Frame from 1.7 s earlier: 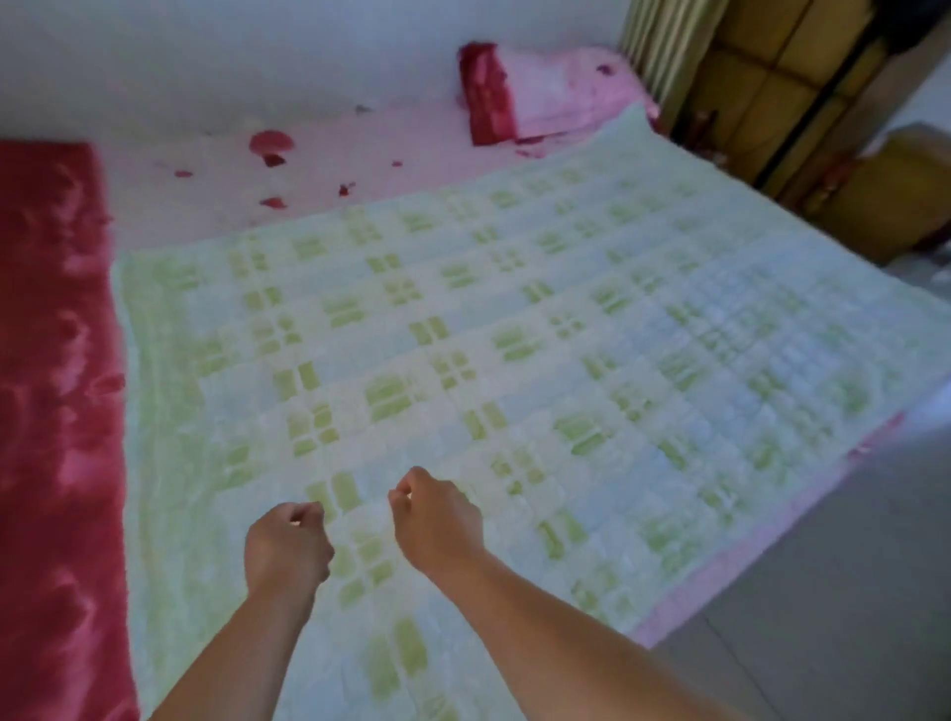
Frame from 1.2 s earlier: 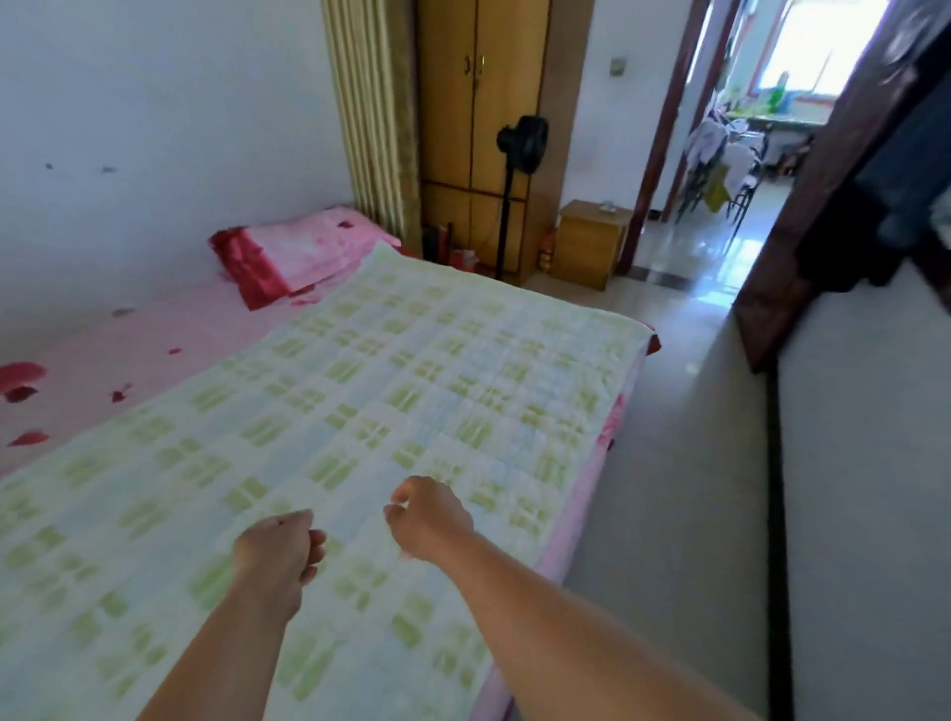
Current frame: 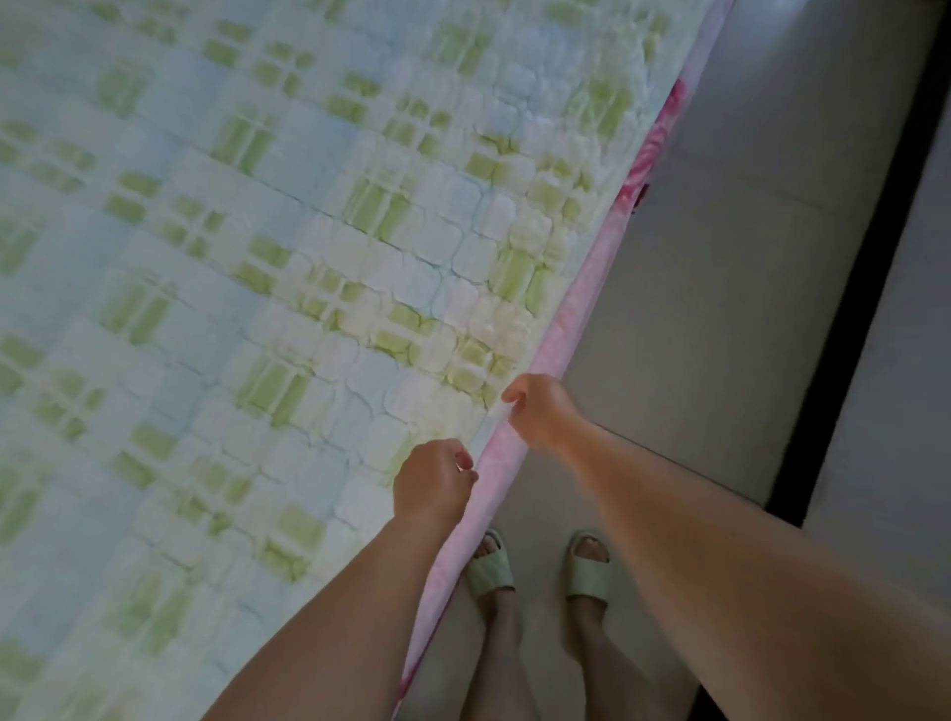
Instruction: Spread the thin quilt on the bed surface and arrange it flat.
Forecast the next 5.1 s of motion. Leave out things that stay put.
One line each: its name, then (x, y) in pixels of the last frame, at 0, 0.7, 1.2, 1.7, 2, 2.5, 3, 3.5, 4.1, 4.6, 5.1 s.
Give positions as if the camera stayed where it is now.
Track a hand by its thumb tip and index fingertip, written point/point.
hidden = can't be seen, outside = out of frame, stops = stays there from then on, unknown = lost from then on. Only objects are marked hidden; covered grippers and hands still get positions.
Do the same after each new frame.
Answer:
green and white plaid quilt: (215, 282) (245, 300) (250, 279) (282, 234) (307, 196) (334, 145) (360, 102) (408, 85) (437, 72) (457, 58) (443, 48)
left hand: (474, 466)/(470, 463) (463, 456)/(457, 465) (504, 483)/(491, 470) (540, 381)/(512, 373) (603, 283)/(570, 272) (609, 238)/(607, 236) (664, 124)/(636, 114) (688, 54)/(686, 61) outside outside outside
right hand: (523, 409)/(506, 402) (504, 384)/(522, 382) (533, 350)/(547, 356) (567, 286)/(579, 295) (612, 212)/(618, 212) (654, 170)/(655, 172) (674, 57)/(678, 63) (711, 8)/(711, 18) outside outside outside

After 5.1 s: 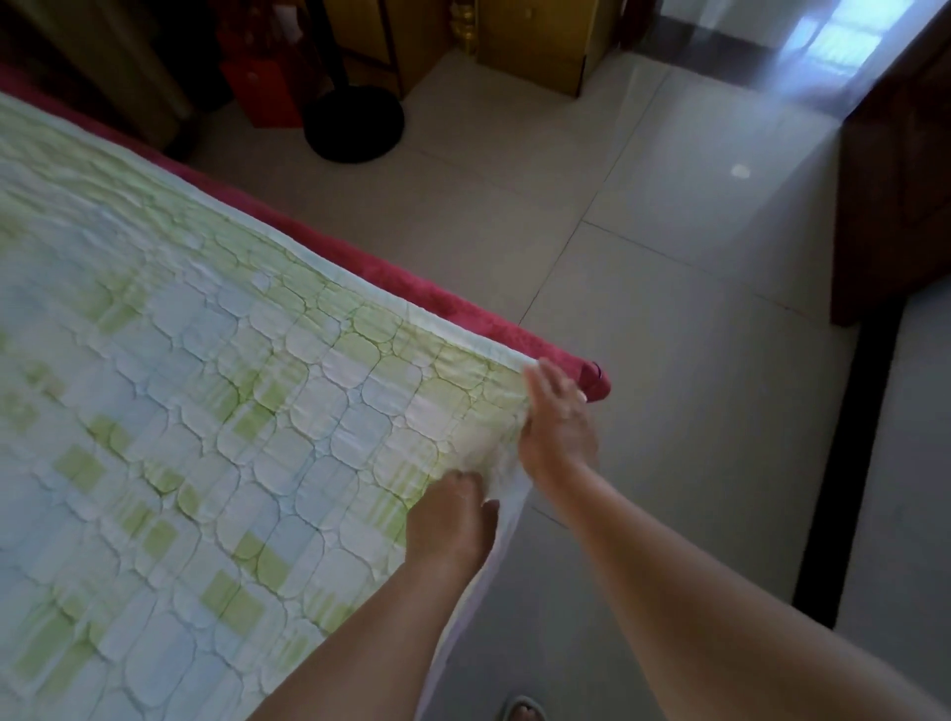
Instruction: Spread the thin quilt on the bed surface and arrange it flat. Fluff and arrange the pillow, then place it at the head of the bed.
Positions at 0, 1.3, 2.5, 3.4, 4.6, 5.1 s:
green and white plaid quilt: (193, 453) outside outside outside outside outside
left hand: (496, 493)/(479, 492) (445, 310)/(425, 327) (307, 228)/(307, 256) (105, 131)/(86, 148) outside outside
right hand: (538, 410)/(527, 352) (387, 233)/(361, 241) (243, 195)/(247, 209) (31, 115)/(35, 122) outside outside

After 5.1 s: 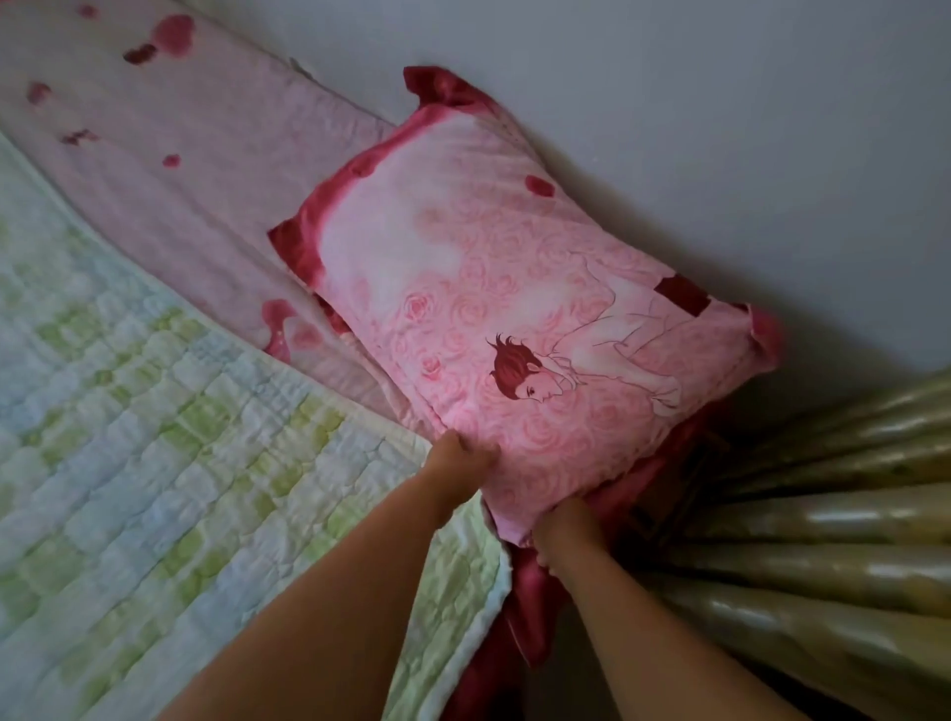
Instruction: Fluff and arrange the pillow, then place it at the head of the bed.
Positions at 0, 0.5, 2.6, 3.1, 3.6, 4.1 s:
pink rose-print pillow: (513, 305) (515, 310) (446, 236) (364, 195) (154, 190) outside
left hand: (496, 442)/(476, 447) (450, 437)/(461, 440) (280, 181)/(289, 251) outside/(74, 155) unknown
right hand: (539, 521)/(540, 526) (520, 407)/(521, 428) (479, 39)/(523, 83) outside unknown

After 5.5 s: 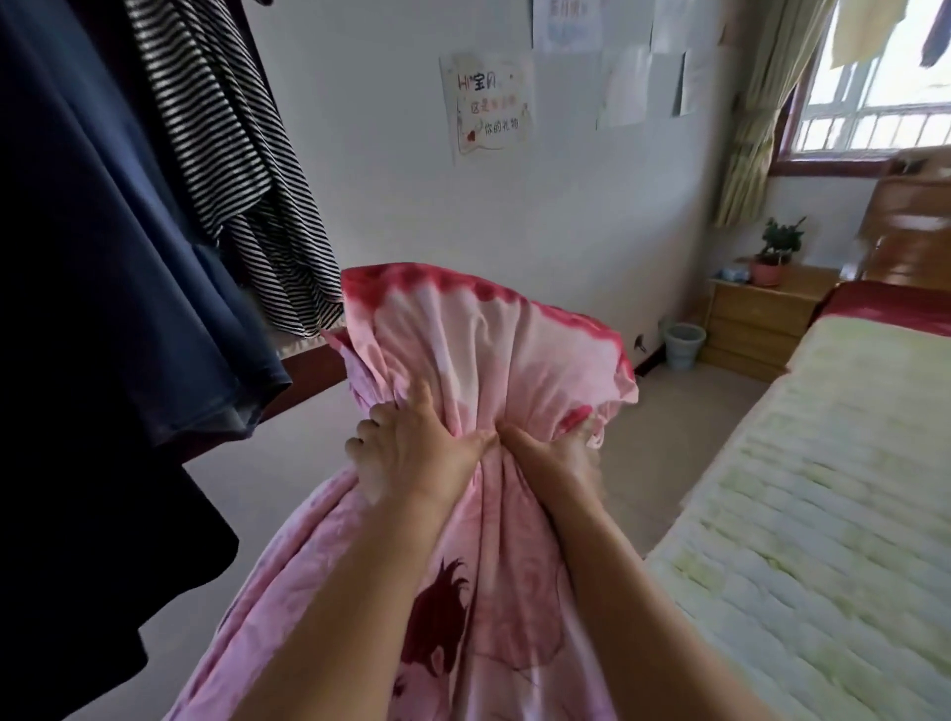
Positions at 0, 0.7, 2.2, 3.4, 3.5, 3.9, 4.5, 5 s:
pink rose-print pillow: (483, 491) (427, 353) (679, 217) (877, 188) (893, 188) outside outside outside
pink rose-print pillow: (267, 587) (334, 375) (603, 254) (818, 219) (837, 221) (911, 241) outside outside
left hand: (492, 422)/(412, 370) (438, 304)/(411, 271) (691, 182)/(678, 170) (905, 157)/(917, 145) (922, 156)/(939, 145) outside outside outside
right hand: (503, 417)/(602, 410) (459, 306)/(543, 319) (707, 187)/(768, 197) (919, 157)/outside (936, 159)/outside outside outside (946, 359)/(937, 387)

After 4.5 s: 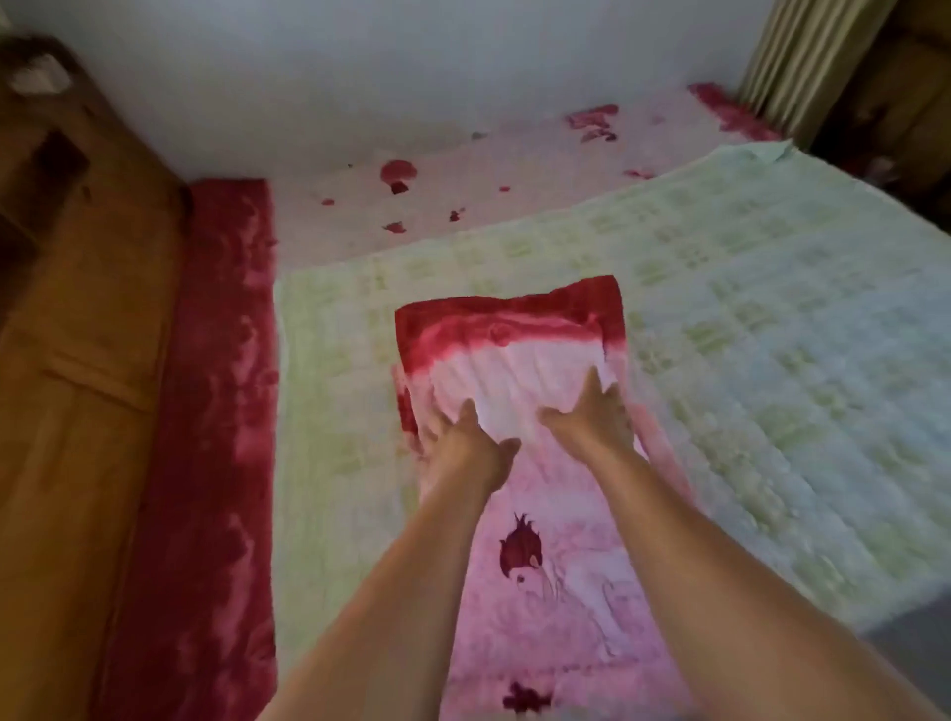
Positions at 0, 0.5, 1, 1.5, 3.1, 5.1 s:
pink rose-print pillow: (535, 483) (541, 430) (541, 419) (536, 405) (398, 390) (155, 598)
pink rose-print pillow: (413, 424) (436, 499) stops
left hand: (512, 436)/(462, 395) (502, 484)/(437, 474) (499, 445)/(439, 469) (508, 399)/(470, 418) (264, 346)/(221, 351) outside
right hand: (542, 403)/(600, 363) (594, 466)/(634, 455) (571, 427)/(606, 439) (590, 392)/(615, 423) (503, 256)/(503, 256) (327, 587)/(362, 566)

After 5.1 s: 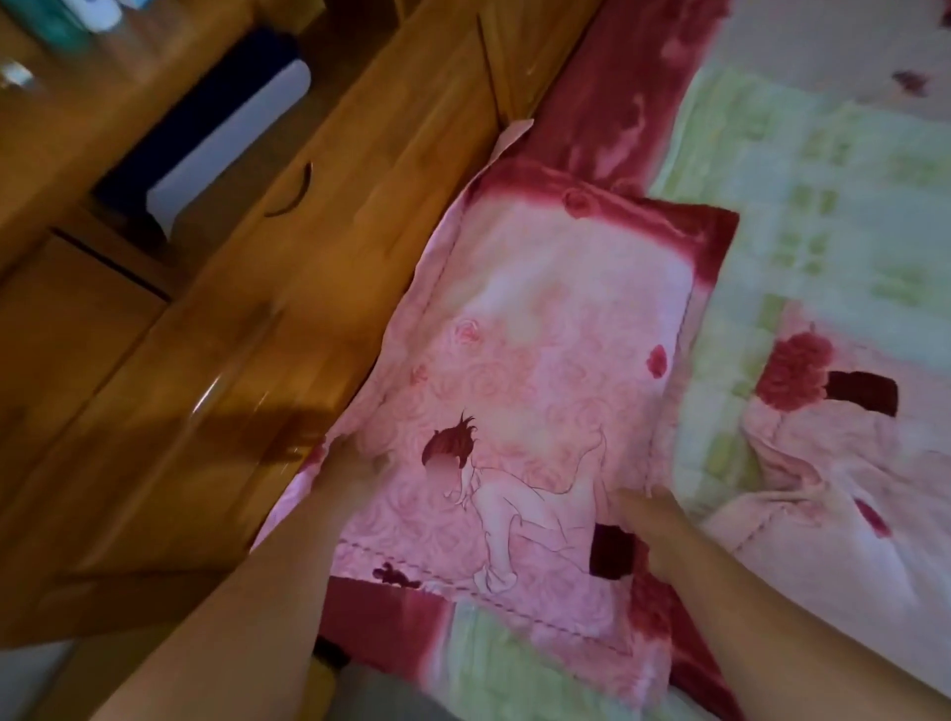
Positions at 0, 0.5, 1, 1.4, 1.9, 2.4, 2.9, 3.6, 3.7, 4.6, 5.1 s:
pink rose-print pillow: (528, 394) (518, 398) (505, 423) (522, 412) (576, 404) (673, 412) stops
pink rose-print pillow: (862, 513) (862, 513) (862, 513) (862, 513) (862, 513) outside outside (929, 638) (930, 633) (903, 607) (926, 625)
left hand: (387, 456)/(356, 437) (392, 449)/(338, 448) (327, 453)/(317, 458) (466, 472)/(447, 429) (571, 448)/(536, 429) (882, 667)/(778, 567) (918, 658)/(796, 640) (845, 642)/(747, 534) (818, 653)/(741, 533) (760, 634)/(714, 525) (781, 648)/(703, 525)
right hand: (606, 488)/(638, 489) (579, 492)/(595, 515) (568, 519)/(573, 529) (510, 553)/(532, 486) (666, 509)/(656, 470) outside outside outside outside outside outside

